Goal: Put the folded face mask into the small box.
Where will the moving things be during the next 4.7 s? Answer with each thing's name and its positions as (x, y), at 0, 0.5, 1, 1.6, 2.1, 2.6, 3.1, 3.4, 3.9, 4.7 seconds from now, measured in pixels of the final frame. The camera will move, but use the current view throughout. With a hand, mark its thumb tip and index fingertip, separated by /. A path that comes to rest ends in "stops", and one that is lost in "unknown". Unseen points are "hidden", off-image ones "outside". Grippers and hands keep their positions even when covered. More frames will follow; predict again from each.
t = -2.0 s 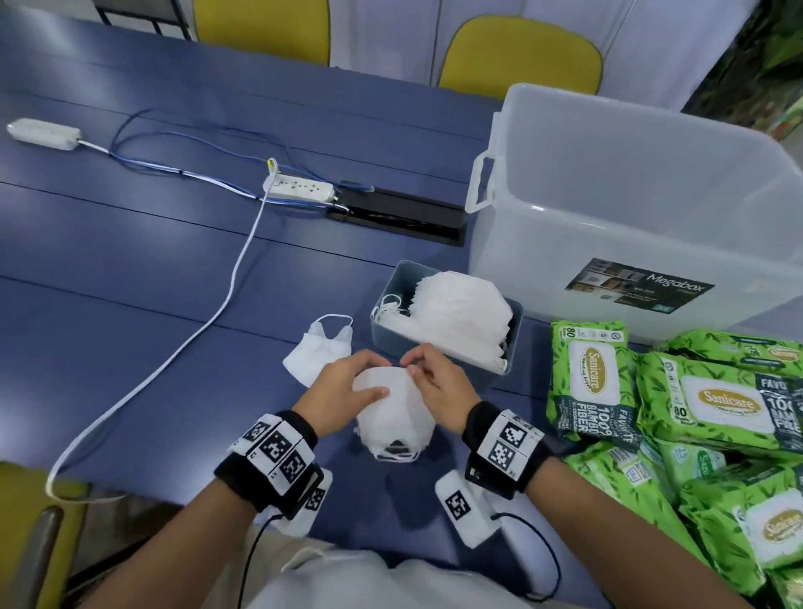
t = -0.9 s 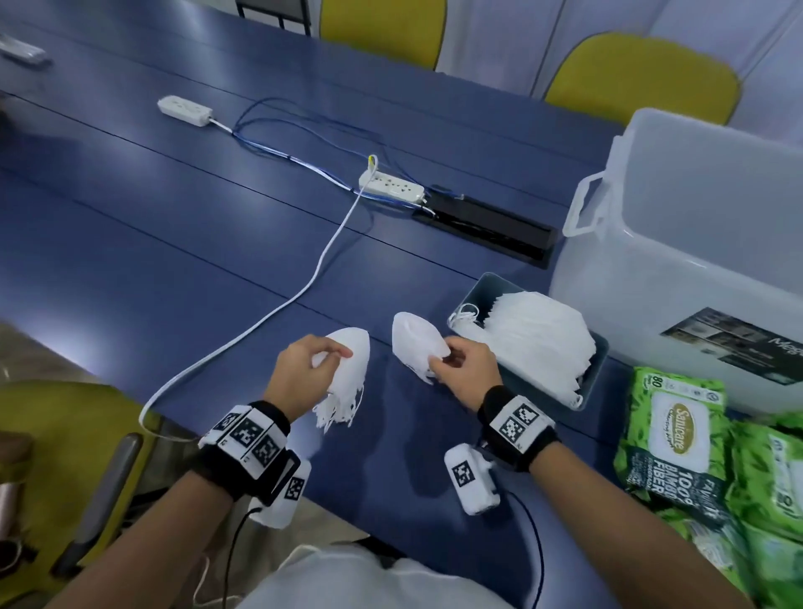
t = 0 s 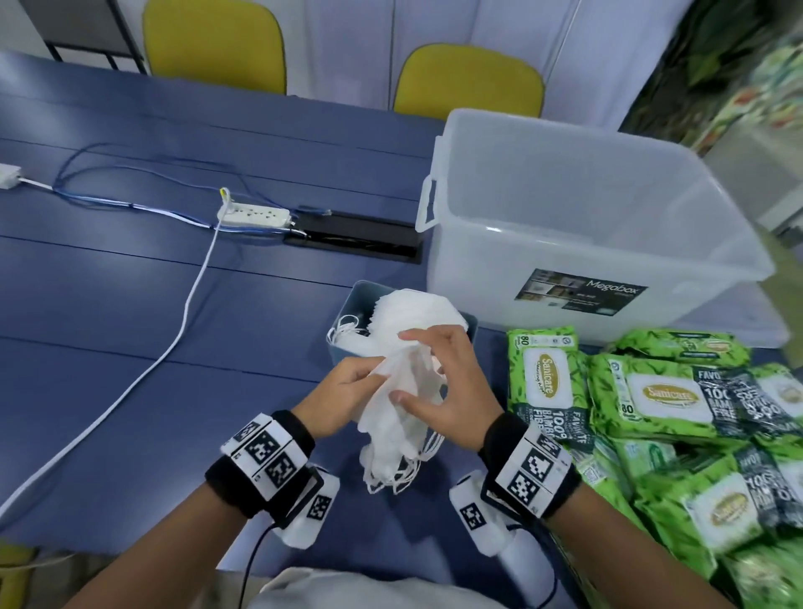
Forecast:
stack of white face masks: (397, 414) (436, 401) (435, 402) (427, 407) (419, 404) (422, 403) (417, 361) (431, 356) (430, 366) (408, 349)
single white folded face mask: (404, 392) (442, 392) (443, 394) (436, 399) (427, 398) hidden hidden hidden hidden hidden
left hand: (392, 374)/(401, 391) (432, 375)/(422, 378) (429, 388)/(435, 367) (400, 363)/(418, 363) (406, 364)/(423, 348) (424, 378)/(429, 350) (411, 359)/(400, 325) (429, 377)/(410, 337) (423, 377)/(427, 341) (419, 370)/(405, 327)
right hand: (393, 396)/(395, 344) (439, 381)/(439, 368) (443, 371)/(440, 358) (452, 368)/(444, 366) (433, 388)/(434, 382) (424, 381)/(420, 349) (435, 348)/(447, 323) (435, 381)/(443, 336) (443, 372)/(447, 334) (412, 371)/(418, 354)

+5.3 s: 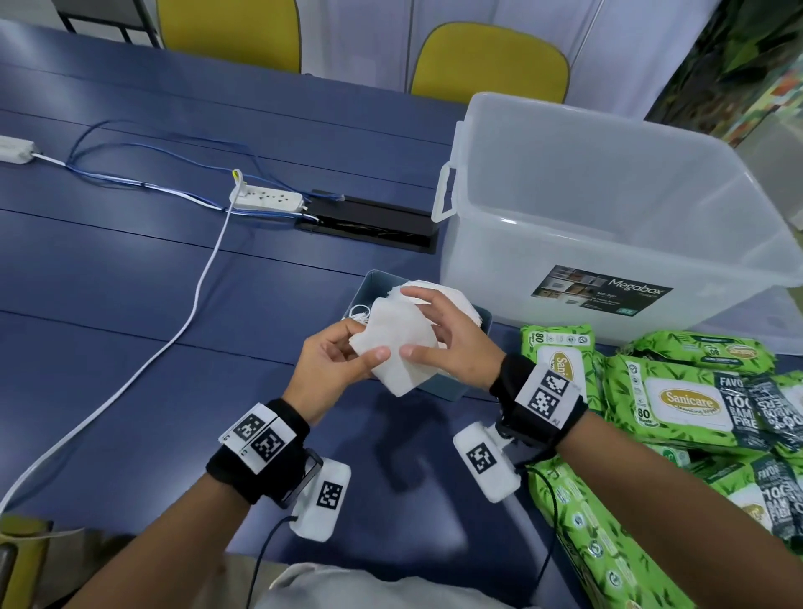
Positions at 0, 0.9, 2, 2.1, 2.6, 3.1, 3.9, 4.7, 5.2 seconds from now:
stack of white face masks: (397, 342) (368, 315) (355, 384) (358, 378) (370, 348) (382, 346) (381, 345) (384, 357) (368, 360)
small blue-grey box of masks: (420, 329) (420, 329) (420, 329) (420, 329) (413, 390) (425, 389) (427, 391) (426, 394) (419, 395)
left hand: (387, 355)/(376, 346) (353, 381)/(381, 372) (357, 425)/(385, 438) (356, 424)/(379, 431) (380, 375)/(377, 352) (363, 368)/(383, 344) (366, 371)/(368, 364) (366, 365)/(373, 358) (350, 374)/(337, 376)
right hand: (398, 350)/(400, 296) (392, 305)/(367, 306) (357, 360)/(366, 362) (360, 361)/(360, 367) (450, 357)/(442, 343) (474, 377)/(452, 348) (471, 375)/(450, 352) (473, 375)/(450, 352) (472, 378)/(457, 356)

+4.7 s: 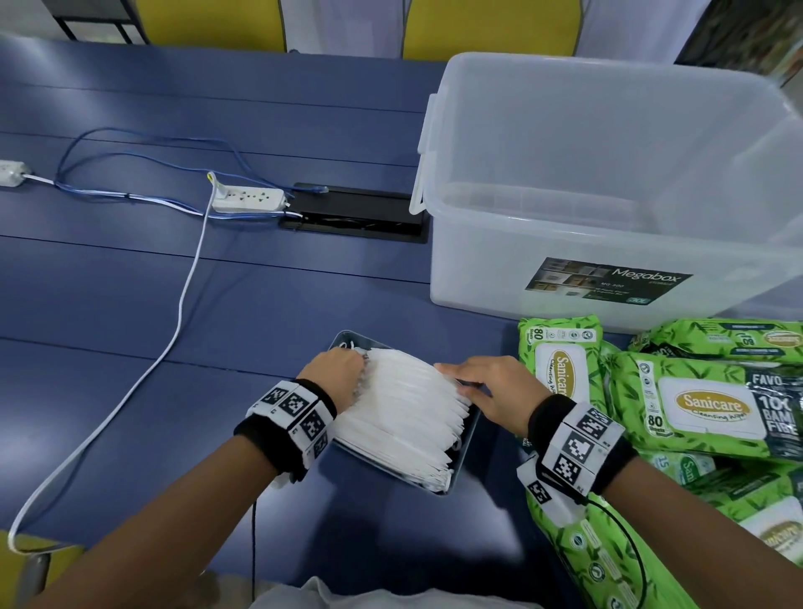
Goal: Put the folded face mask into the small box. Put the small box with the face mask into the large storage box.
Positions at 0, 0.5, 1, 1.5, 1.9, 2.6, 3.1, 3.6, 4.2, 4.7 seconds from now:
stack of white face masks: (361, 370) (339, 378) (339, 378) (332, 381) (351, 316) (603, 37) (509, 151) (478, 187) (499, 148) (475, 176)
small blue-grey box of masks: (401, 413) (394, 414) (398, 415) (388, 412) (440, 350) (671, 91) (549, 180) (519, 212) (531, 189) (513, 197)
left hand: (345, 379)/(354, 369) (325, 391)/(311, 394) (347, 400)/(320, 392) (324, 387)/(330, 395) (321, 372)/(351, 347) (532, 265)/(528, 212) (539, 247)/(540, 229) (510, 265)/(540, 231) (511, 267)/(539, 225) (508, 247)/(541, 230)
right hand: (458, 384)/(433, 360) (458, 388)/(441, 364) (461, 399)/(454, 366) (455, 435)/(468, 400) (543, 366)/(537, 327) outside/(779, 74) (626, 166)/(611, 172) (587, 200)/(587, 203) (606, 174)/(595, 179) (557, 229)/(572, 220)

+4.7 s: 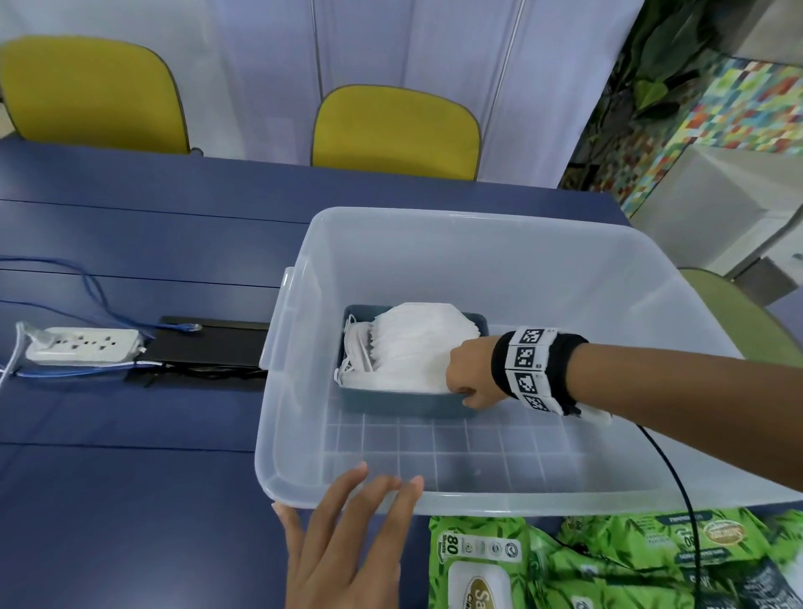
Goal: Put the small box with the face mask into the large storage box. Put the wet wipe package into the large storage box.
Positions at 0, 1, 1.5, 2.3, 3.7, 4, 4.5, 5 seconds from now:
stack of white face masks: (358, 347) (347, 327) stops
small blue-grey box of masks: (412, 358) (399, 336) (400, 328) stops
green Sanicare wet wipe pack: (621, 595) (621, 595) (621, 595) outside outside outside (544, 602) (532, 594)
left hand: (374, 525)/(419, 490) (384, 530)/(426, 496) (401, 581)/(417, 487) outside outside outside outside/(505, 602) outside/(507, 576)
right hand: (463, 398)/(479, 388) (452, 368)/(461, 358) (623, 364)/(606, 333) outside/(634, 607) outside outside outside outside

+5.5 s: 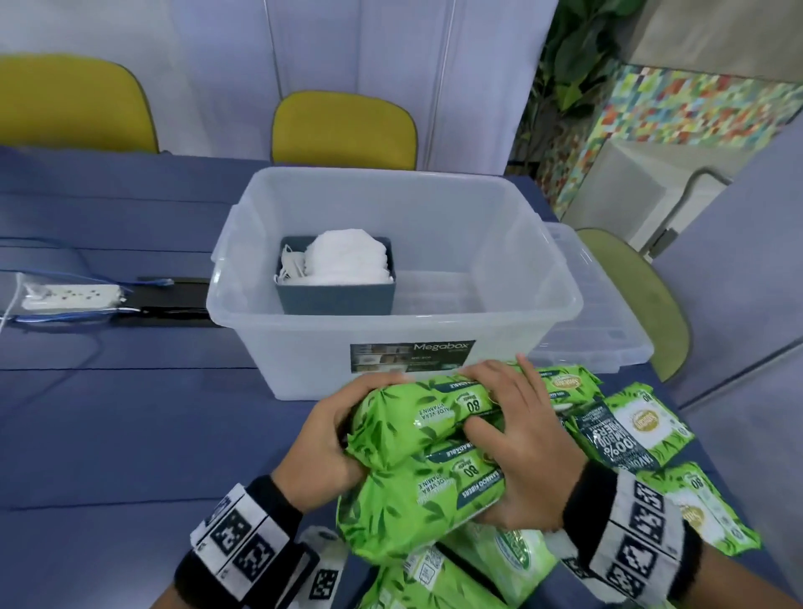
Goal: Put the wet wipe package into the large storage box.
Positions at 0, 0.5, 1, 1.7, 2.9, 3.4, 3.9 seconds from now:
green Sanicare wet wipe pack: (420, 412) (327, 162) (280, 187) (321, 257) (306, 293) (332, 292) (332, 292)
green Sanicare wet wipe pack: (424, 496) (346, 264) (305, 264) (342, 302) (318, 331) (336, 322) (336, 322)
green Sanicare wet wipe pack: (562, 385) (562, 385) (562, 385) (562, 385) (562, 385) (562, 385) (525, 390)
left hand: (409, 449)/(410, 379) (268, 249)/(280, 183) (271, 245)/(249, 205) (281, 319)/(271, 327) (282, 320)/(270, 334) unknown
right hand: (462, 509)/(472, 438) (378, 295)/(418, 205) (341, 296)/(333, 233) (363, 317)/(339, 275) (337, 347)/(364, 310) (416, 243)/(433, 238) (553, 425)/(543, 373)

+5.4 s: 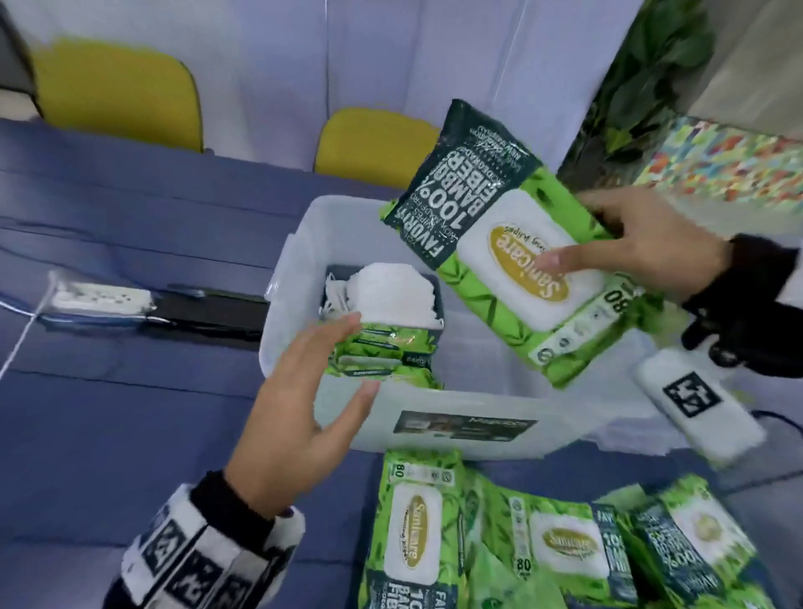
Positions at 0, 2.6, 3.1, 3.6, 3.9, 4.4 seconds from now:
green Sanicare wet wipe pack: (517, 245) hidden (372, 380) (377, 380) (381, 381) (371, 401)

